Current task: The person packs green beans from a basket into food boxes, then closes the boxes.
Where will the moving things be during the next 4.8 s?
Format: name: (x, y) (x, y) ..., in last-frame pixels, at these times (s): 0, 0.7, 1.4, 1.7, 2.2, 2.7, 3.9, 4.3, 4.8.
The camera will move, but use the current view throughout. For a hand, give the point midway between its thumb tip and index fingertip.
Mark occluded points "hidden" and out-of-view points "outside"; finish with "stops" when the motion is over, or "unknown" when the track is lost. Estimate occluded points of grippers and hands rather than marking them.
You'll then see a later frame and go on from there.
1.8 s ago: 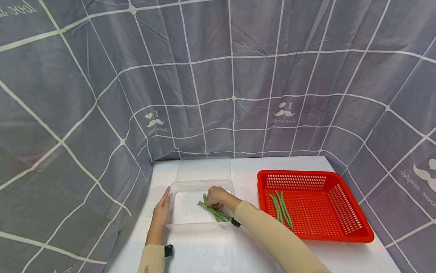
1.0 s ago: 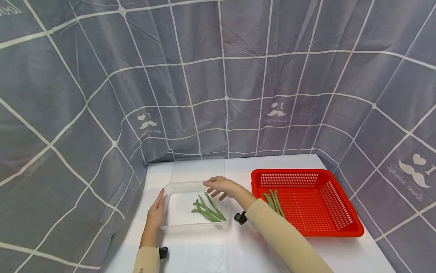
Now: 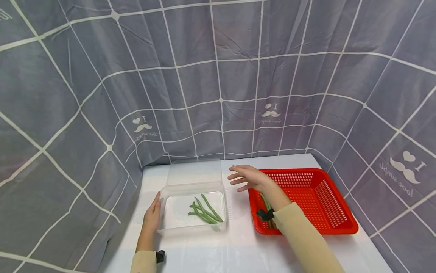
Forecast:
right hand: (229, 170) (254, 171) (273, 179) (277, 182) (279, 188) (274, 193) (270, 200) (269, 199) (269, 194)

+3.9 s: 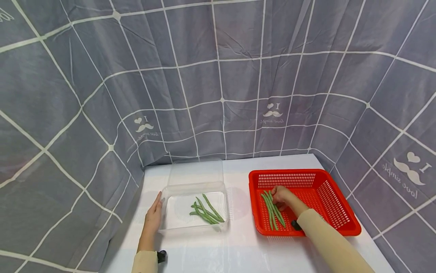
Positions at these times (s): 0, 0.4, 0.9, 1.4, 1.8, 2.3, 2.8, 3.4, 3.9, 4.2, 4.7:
green bean: (278, 209) (277, 208) (276, 205) (271, 197) (263, 189) (249, 187) (235, 187) (216, 194) (211, 199) (208, 203) (205, 209)
right hand: (272, 201) (271, 200) (271, 195) (266, 185) (257, 178) (244, 176) (229, 178) (210, 185) (203, 191) (200, 196) (198, 204)

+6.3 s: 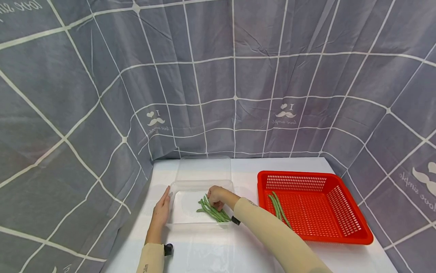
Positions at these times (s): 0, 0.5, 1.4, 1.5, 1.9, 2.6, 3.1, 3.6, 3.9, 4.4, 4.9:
right hand: (208, 203) (207, 198) (226, 175) (229, 174) (242, 171) (261, 172) (273, 179) (279, 187) (281, 191) (280, 199) (279, 199)

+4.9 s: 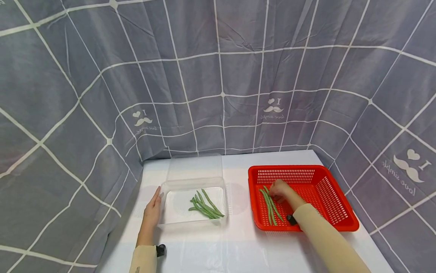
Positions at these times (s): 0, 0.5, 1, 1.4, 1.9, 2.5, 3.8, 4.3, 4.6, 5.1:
green bean: (273, 204) (273, 204) (273, 204) (271, 200) (266, 193) (251, 185) (209, 194) (204, 202) (204, 204) (205, 206)
right hand: (270, 194) (270, 192) (268, 194) (265, 191) (261, 183) (246, 174) (202, 185) (198, 195) (199, 198) (199, 201)

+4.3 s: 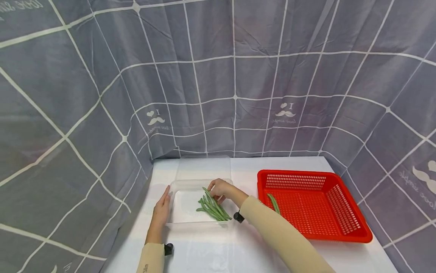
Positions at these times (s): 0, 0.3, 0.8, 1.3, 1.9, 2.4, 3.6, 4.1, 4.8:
right hand: (207, 195) (208, 198) (208, 202) (208, 201) (207, 191) (212, 184) (246, 174) (261, 174) (277, 182)

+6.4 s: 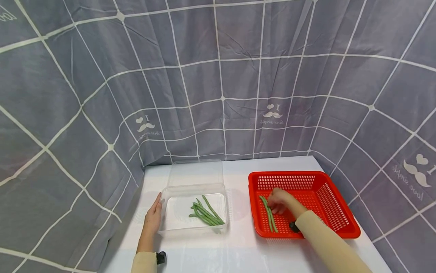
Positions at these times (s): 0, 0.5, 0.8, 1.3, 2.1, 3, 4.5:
green bean: (270, 213) (270, 213) (271, 213) (271, 215) (271, 210) (255, 197) (207, 201)
right hand: (268, 206) (268, 205) (268, 204) (267, 205) (264, 200) (248, 184) (205, 190)

